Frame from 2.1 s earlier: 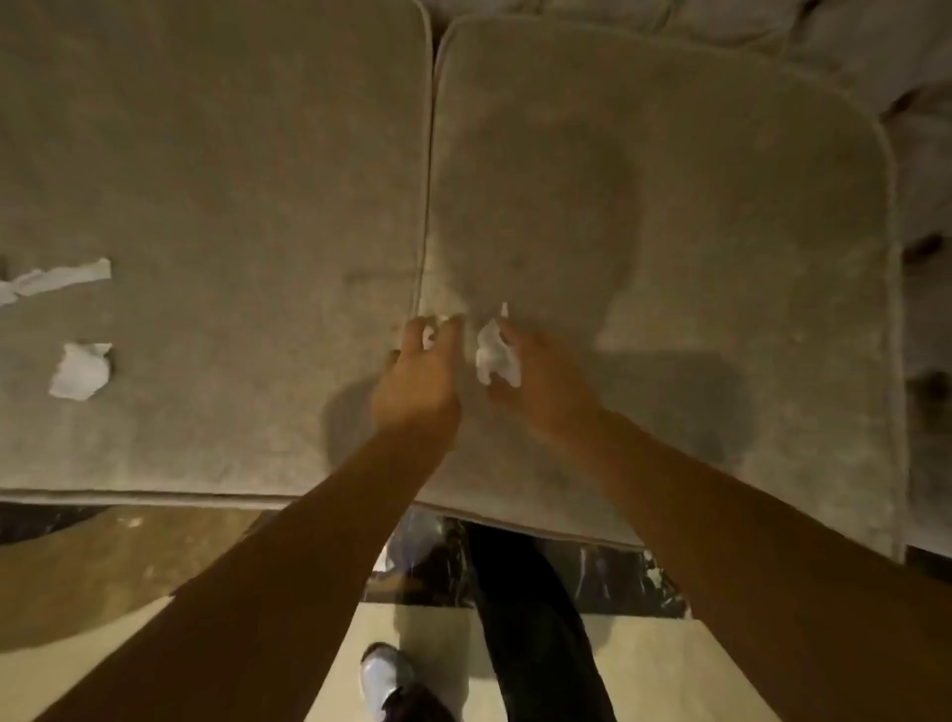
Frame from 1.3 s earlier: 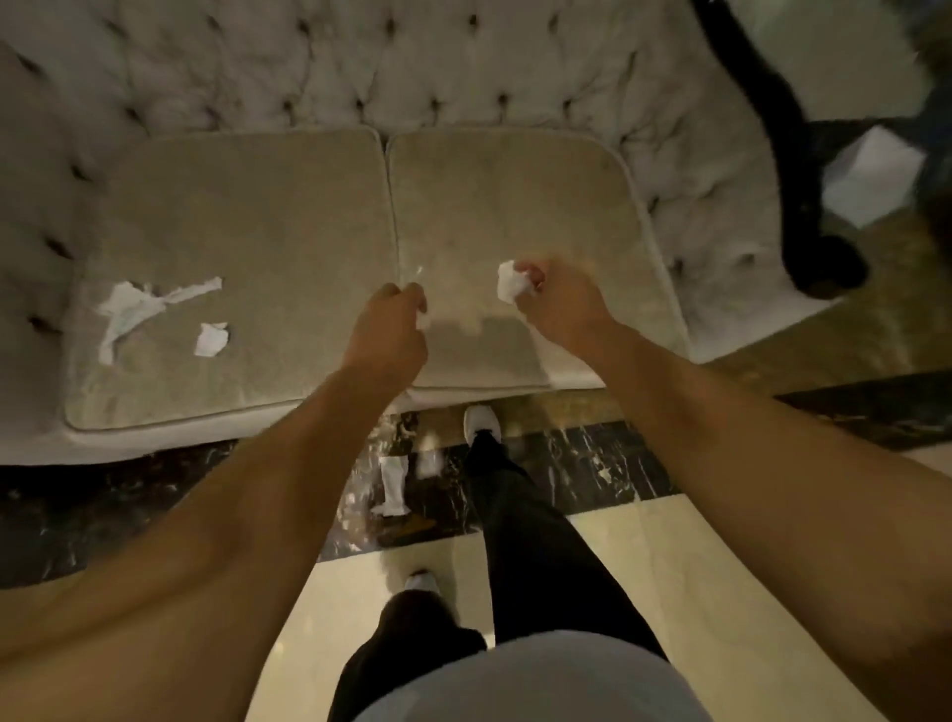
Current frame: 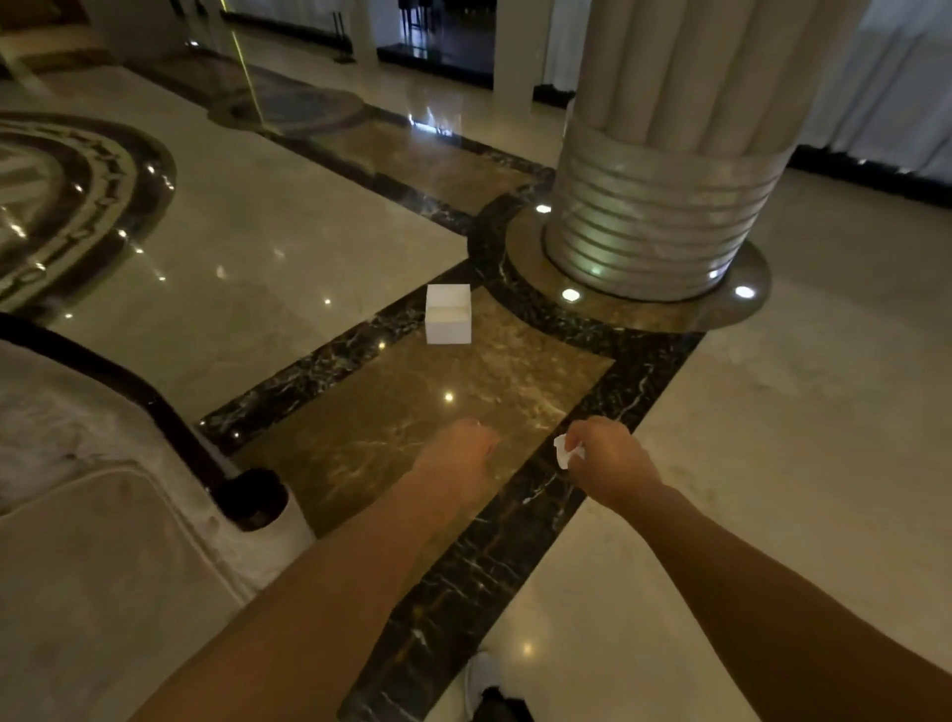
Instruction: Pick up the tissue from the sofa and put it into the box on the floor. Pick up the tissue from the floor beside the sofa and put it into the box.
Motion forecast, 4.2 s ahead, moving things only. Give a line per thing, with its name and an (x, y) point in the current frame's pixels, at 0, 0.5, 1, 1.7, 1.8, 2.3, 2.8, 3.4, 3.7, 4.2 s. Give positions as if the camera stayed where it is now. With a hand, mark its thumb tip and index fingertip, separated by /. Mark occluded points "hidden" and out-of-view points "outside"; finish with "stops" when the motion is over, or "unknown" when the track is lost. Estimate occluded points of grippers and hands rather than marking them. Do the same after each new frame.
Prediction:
small white tissue scrap: (449, 430) (496, 274) (476, 211) (447, 240) hidden hidden hidden hidden hidden hidden
crumpled white tissue: (565, 451) (540, 262) (499, 200) (455, 230) (454, 253) (441, 281) hidden hidden hidden hidden
left hand: (491, 467)/(489, 460) (491, 278)/(491, 277) (472, 209)/(469, 213) (448, 238)/(448, 240) (451, 256)/(450, 255) (460, 284)/(450, 290) (458, 236)/(441, 241) (581, 316)/(580, 334) (553, 402)/(548, 431) (469, 523)/(469, 551)
right hand: (570, 450)/(567, 448) (542, 263)/(540, 267) (500, 196)/(498, 198) (456, 228)/(456, 231) (456, 250)/(455, 253) (462, 278)/(457, 281) (452, 217)/(441, 219) (526, 274)/(505, 280) (489, 393)/(461, 416) (404, 495)/(378, 517)

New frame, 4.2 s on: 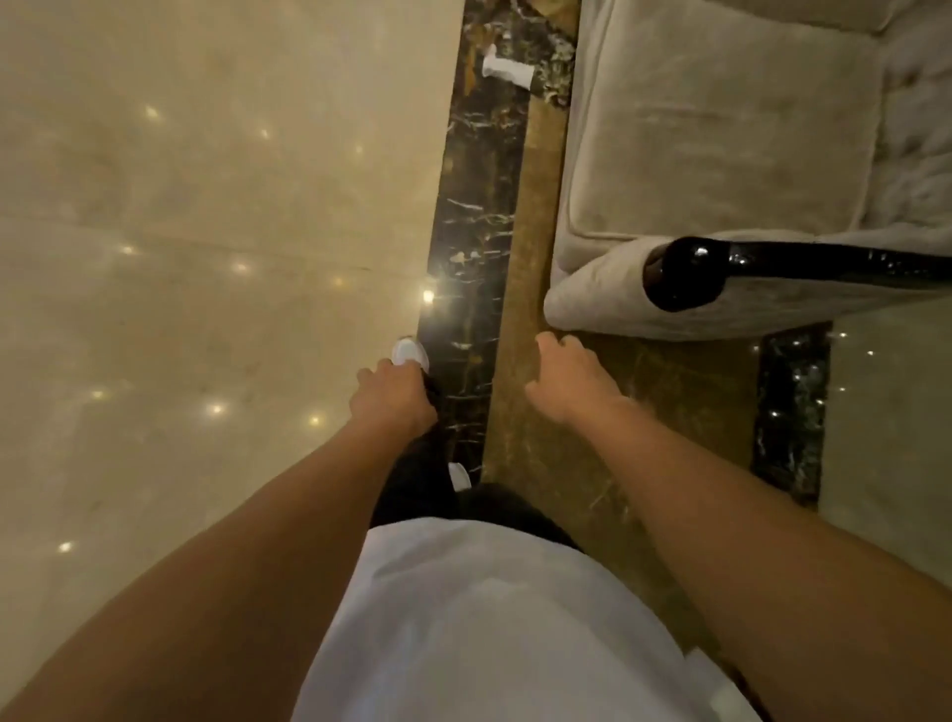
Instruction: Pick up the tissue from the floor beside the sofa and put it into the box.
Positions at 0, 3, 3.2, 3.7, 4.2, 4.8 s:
wide white tissue strip: (513, 71) (511, 51) (525, 6) outside outside (734, 329)
ragged white tissue piece: (489, 63) (501, 35) outside outside outside (667, 179)
left hand: (427, 402)/(411, 377) (493, 42)/(490, 46) (508, 9)/(502, 15) outside outside (680, 191)/(664, 179)
right hand: (525, 379)/(535, 340) (522, 86)/(524, 80) (532, 44)/(539, 34) outside outside (639, 333)/(629, 368)

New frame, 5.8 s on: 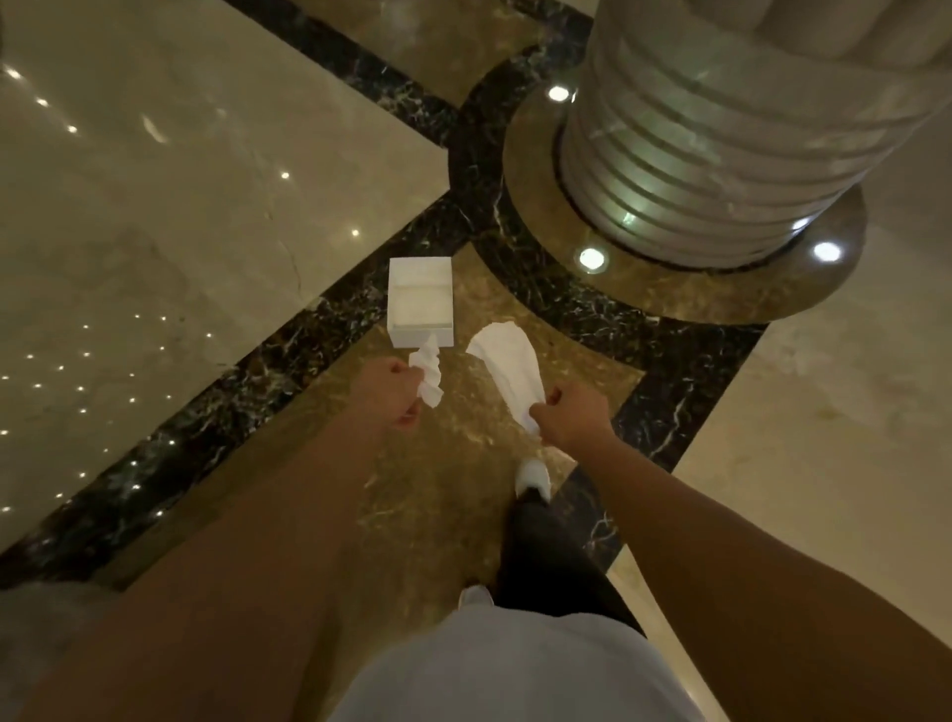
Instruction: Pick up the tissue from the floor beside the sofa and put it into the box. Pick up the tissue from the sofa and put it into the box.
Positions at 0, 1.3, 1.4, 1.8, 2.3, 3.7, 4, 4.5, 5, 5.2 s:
wide white tissue strip: (512, 369) (405, 246) (405, 246) hidden hidden hidden hidden hidden hidden hidden
left hand: (417, 370)/(416, 375) (407, 274)/(400, 284) (403, 253)/(394, 262) (389, 193)/(391, 197) (284, 281)/(287, 275) unknown
right hand: (528, 408)/(538, 414) (433, 261)/(437, 261) (424, 239)/(430, 239) (403, 144)/(407, 146) (282, 211)/(292, 209) unknown

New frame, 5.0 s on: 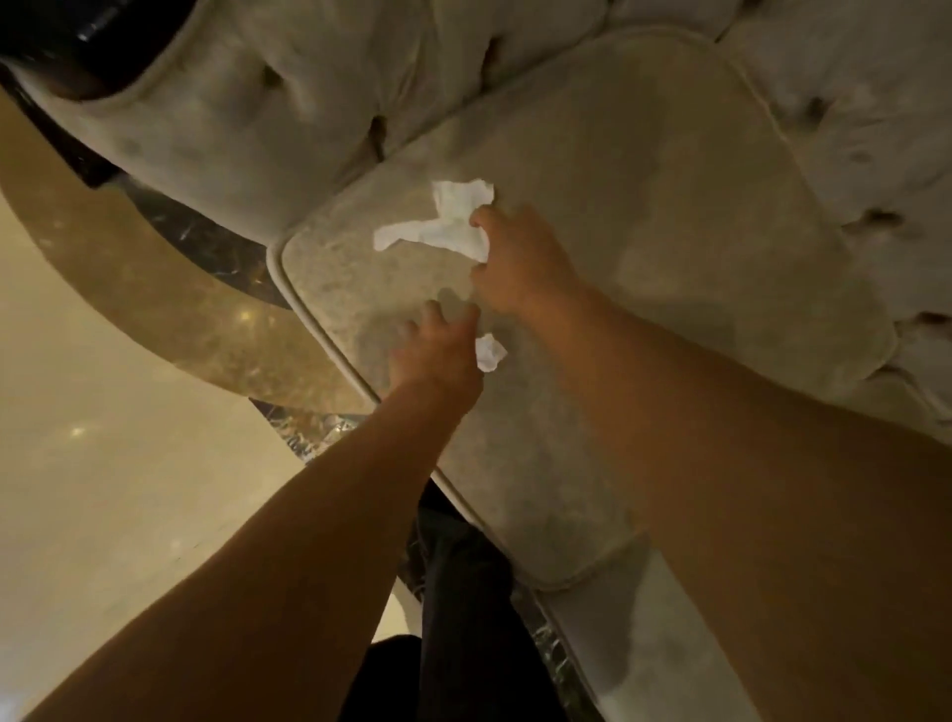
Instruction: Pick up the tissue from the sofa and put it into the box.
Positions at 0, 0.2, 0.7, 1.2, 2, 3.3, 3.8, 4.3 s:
long torn white tissue: (455, 220) (449, 221) (480, 290) outside outside outside outside outside
small squarish white tissue: (488, 353) (496, 352) (442, 526) outside hidden hidden hidden hidden
left hand: (470, 369)/(469, 313) (490, 358)/(499, 308) (426, 370)/(442, 353) outside outside outside outside outside
right hand: (480, 262)/(472, 215) (464, 244)/(453, 201) (497, 298)/(501, 275) unknown

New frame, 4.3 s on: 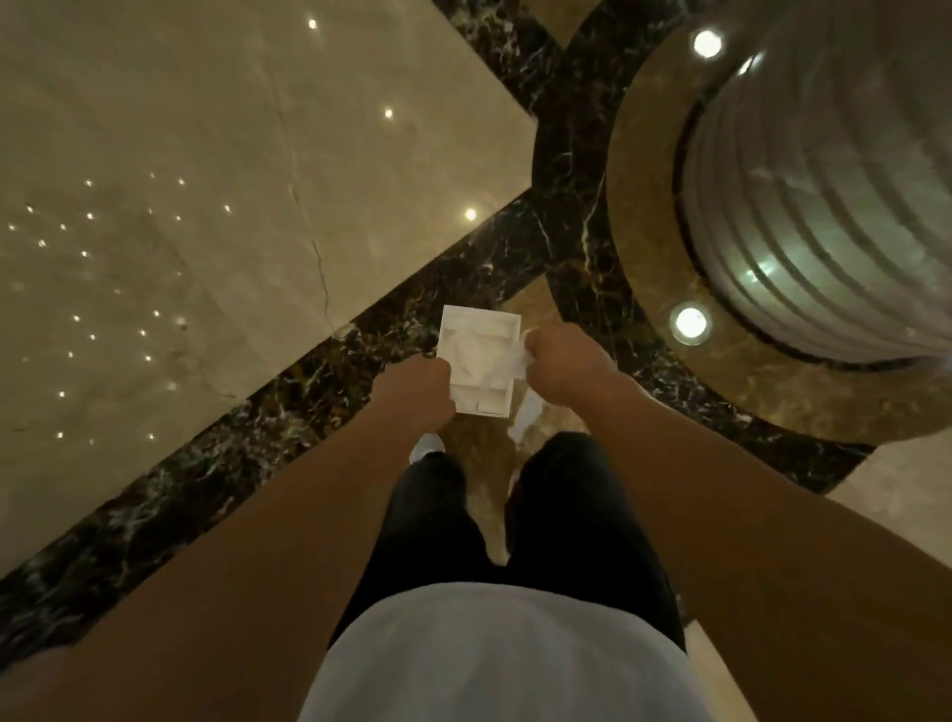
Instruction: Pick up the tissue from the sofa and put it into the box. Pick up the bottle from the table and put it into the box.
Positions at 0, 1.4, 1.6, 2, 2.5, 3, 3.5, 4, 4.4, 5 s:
right hand: (528, 366)/(527, 356) (420, 527)/(398, 512) outside outside outside outside outside outside outside outside

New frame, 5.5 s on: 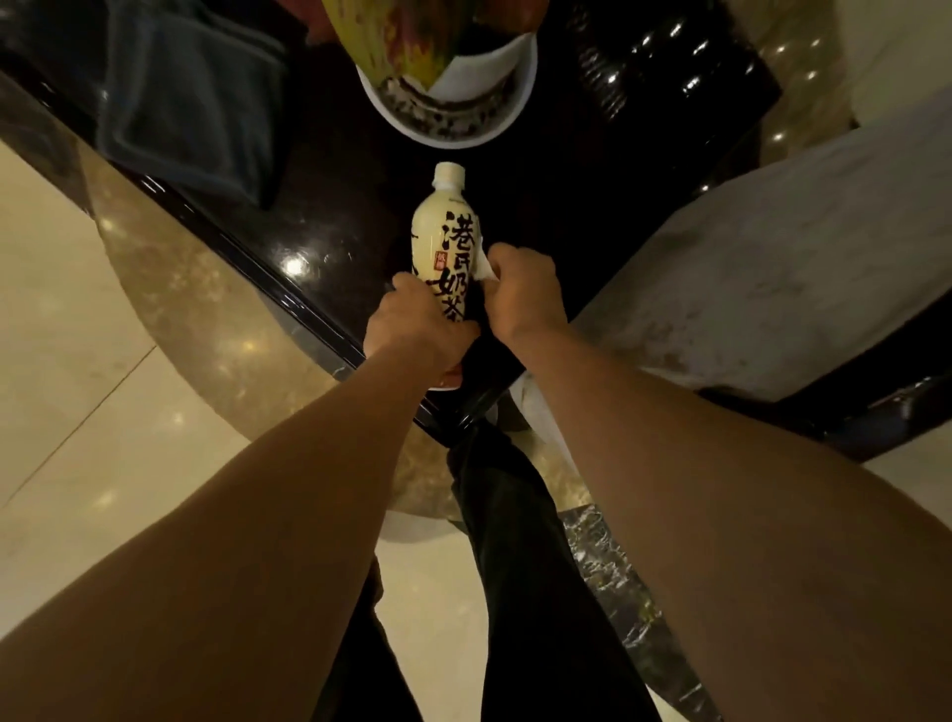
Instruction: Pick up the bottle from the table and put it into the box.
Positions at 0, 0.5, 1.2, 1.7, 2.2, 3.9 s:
milk tea bottle: (446, 271) (410, 491) hidden outside outside outside
narrow white tissue scrap: (485, 265) (617, 561) outside outside outside outside
left hand: (475, 326)/(414, 294) (439, 588)/(362, 460) unknown
right hand: (493, 278)/(490, 283) (609, 609)/(604, 644) outside outside outside outside

